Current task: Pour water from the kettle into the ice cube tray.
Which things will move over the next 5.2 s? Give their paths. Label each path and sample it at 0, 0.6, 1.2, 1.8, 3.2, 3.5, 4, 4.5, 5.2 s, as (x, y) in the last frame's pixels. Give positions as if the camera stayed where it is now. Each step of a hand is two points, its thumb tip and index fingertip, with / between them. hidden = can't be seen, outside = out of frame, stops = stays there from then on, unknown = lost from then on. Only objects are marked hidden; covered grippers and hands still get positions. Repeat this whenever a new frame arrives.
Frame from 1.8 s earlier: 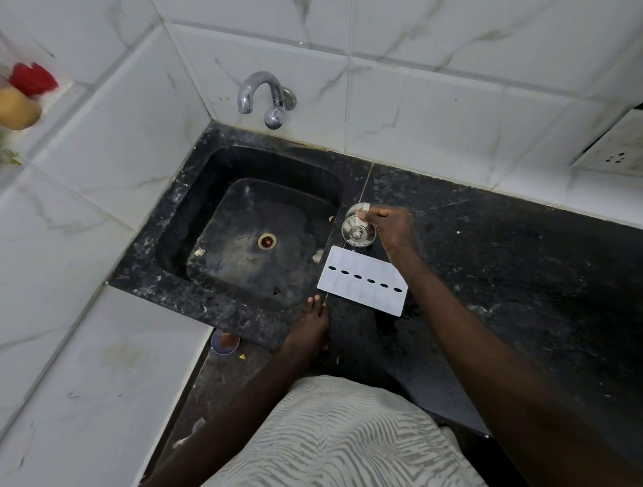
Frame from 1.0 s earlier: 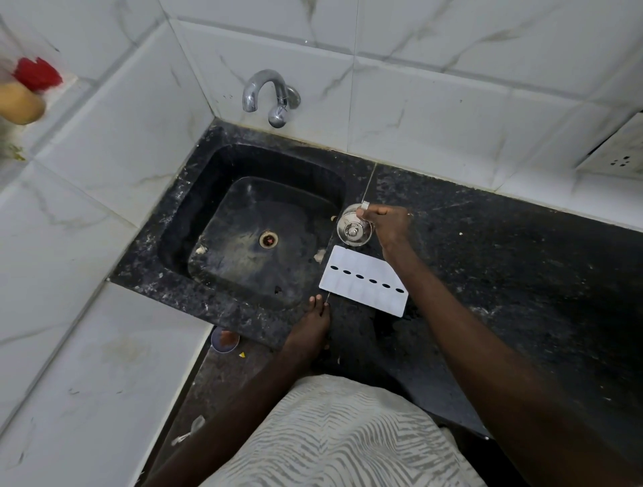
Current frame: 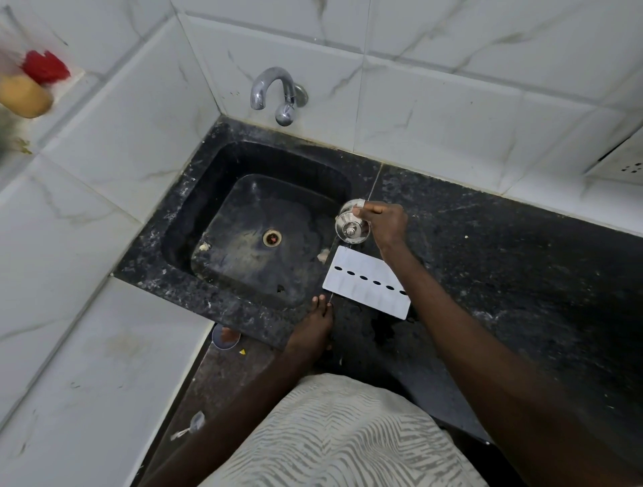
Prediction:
small steel kettle: (353, 223) (401, 247) (428, 273) (428, 274) (407, 267) (407, 264) (398, 261) (390, 259) (387, 255)
left hand: (323, 340)/(326, 297) (318, 334)/(325, 300) (318, 329)/(326, 299) (316, 335)/(325, 300) (318, 325)/(326, 299) stops
right hand: (354, 214)/(362, 209) (410, 236)/(416, 235) (432, 263)/(441, 257) (432, 267)/(442, 260) (410, 259)/(417, 251) (409, 257)/(416, 249) (402, 251)/(408, 245) (391, 252)/(398, 244) (389, 246)/(396, 240)

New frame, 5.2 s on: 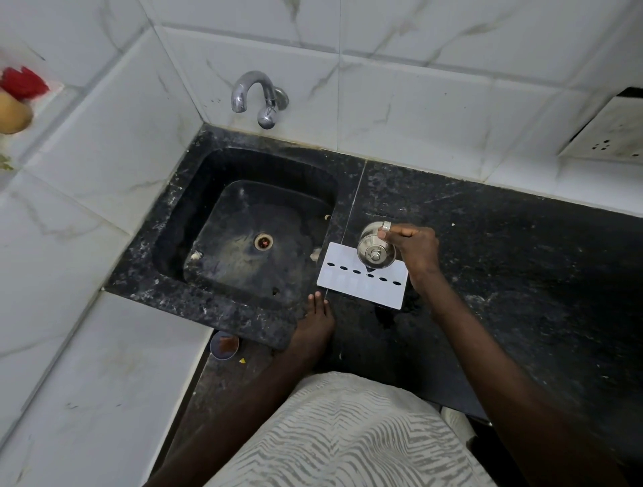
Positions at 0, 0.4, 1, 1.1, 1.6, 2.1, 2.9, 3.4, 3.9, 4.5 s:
small steel kettle: (377, 246) (367, 246) (365, 237) (365, 236) (369, 236) (365, 237) (347, 236) (344, 236) (330, 231) (327, 229)
right hand: (378, 236)/(385, 230) (369, 235)/(373, 230) (368, 228)/(373, 220) (369, 228)/(375, 220) (372, 229)/(377, 221) (371, 225)/(374, 220) (350, 228)/(354, 219) (345, 226)/(351, 218) (330, 222)/(336, 215) (329, 221)/(334, 213)

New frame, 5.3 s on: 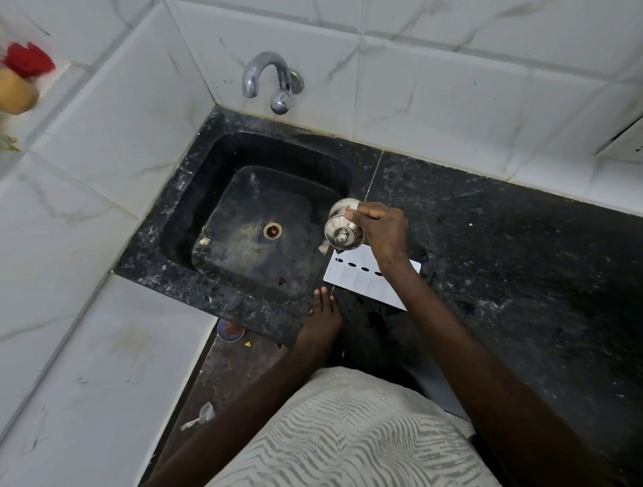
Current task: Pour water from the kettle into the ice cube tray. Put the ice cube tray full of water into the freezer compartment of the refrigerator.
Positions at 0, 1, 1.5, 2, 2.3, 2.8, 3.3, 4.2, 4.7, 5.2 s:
small steel kettle: (345, 227) (400, 224) (398, 224) (400, 222) (400, 222) (400, 222) (400, 222) (400, 222) (400, 222) hidden
white ice cube tray: (371, 272) (371, 272) (371, 272) (372, 273) (374, 273) (352, 267) (303, 264) (191, 438) outside outside
left hand: (319, 314)/(329, 291) (319, 315)/(329, 292) (321, 314)/(330, 292) (326, 269)/(320, 273) (336, 258)/(335, 268) (305, 253)/(308, 261) (240, 257)/(247, 272) (104, 482)/(114, 467) outside outside
right hand: (347, 218)/(354, 210) (410, 206)/(412, 207) (411, 203)/(409, 210) (420, 283)/(422, 278) (414, 290)/(412, 284) (399, 276)/(399, 265) (357, 240)/(354, 241) (231, 372)/(233, 371) (132, 459)/(132, 462) outside

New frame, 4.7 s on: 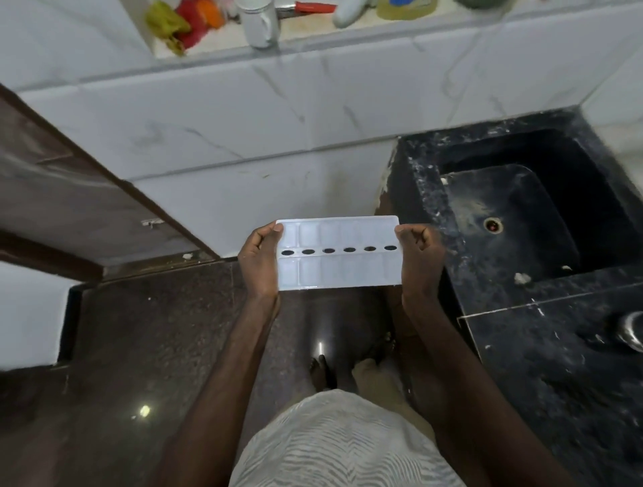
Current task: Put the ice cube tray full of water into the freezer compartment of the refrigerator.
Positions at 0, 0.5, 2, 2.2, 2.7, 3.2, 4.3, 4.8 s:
white ice cube tray: (340, 252) (292, 240) (198, 284) (173, 303) (121, 335) (56, 370) outside outside
left hand: (280, 230)/(282, 227) (229, 234)/(232, 230) (153, 337)/(156, 334) (135, 364)/(136, 359) (100, 405)/(99, 402) (62, 440)/(56, 441) outside outside
right hand: (400, 230)/(399, 231) (343, 204)/(344, 207) (198, 227)/(195, 227) (163, 248)/(162, 250) (93, 285)/(94, 286) (2, 339)/(6, 340) outside outside

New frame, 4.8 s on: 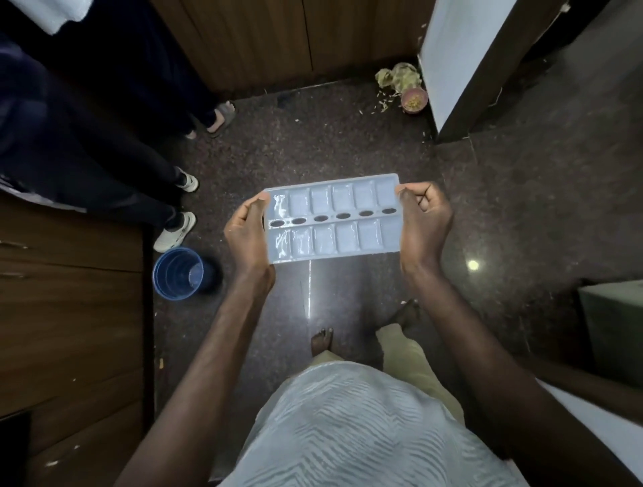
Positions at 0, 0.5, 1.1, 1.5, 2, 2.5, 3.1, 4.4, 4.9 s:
white ice cube tray: (334, 218) (429, 145) (506, 23) outside outside outside outside outside outside
left hand: (266, 203)/(272, 199) (359, 140)/(360, 139) (437, 19)/(433, 23) outside outside outside outside outside outside
right hand: (402, 192)/(399, 193) (501, 99)/(499, 102) outside outside outside outside outside outside outside

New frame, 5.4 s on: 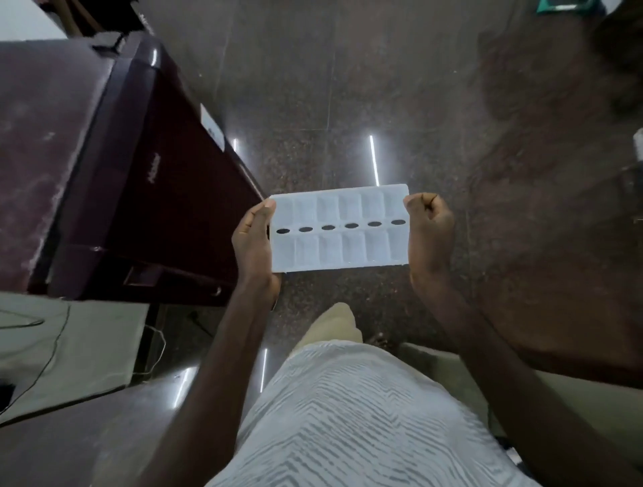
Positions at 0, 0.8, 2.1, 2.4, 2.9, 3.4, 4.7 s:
white ice cube tray: (340, 228) (543, 122) (588, 96) (534, 119) (438, 149) (354, 168) (231, 287)
left hand: (272, 207)/(279, 205) (490, 92)/(488, 95) (549, 115)/(533, 114) (502, 151)/(486, 151) (406, 187)/(396, 185) (331, 221)/(321, 223) (197, 356)/(195, 344)
right hand: (410, 198)/(404, 202) (622, 108)/(615, 112) (613, 45)/(610, 52) (544, 64)/(540, 71) (437, 94)/(435, 101) (338, 114)/(340, 119) (152, 207)/(129, 192)

